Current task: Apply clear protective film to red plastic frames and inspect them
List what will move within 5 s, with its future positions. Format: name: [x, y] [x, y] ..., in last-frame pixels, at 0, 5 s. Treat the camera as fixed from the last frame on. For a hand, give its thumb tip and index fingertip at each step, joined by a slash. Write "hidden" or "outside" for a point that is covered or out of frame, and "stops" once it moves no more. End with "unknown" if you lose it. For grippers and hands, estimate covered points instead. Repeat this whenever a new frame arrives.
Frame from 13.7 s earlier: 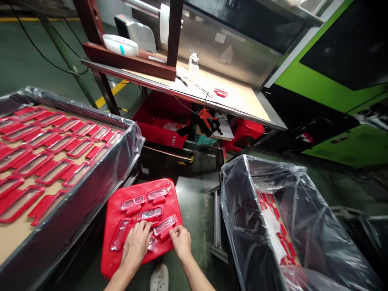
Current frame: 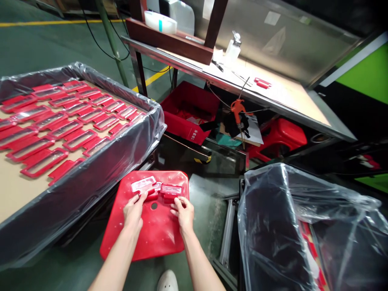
right hand: [175, 198]/[177, 198] outside

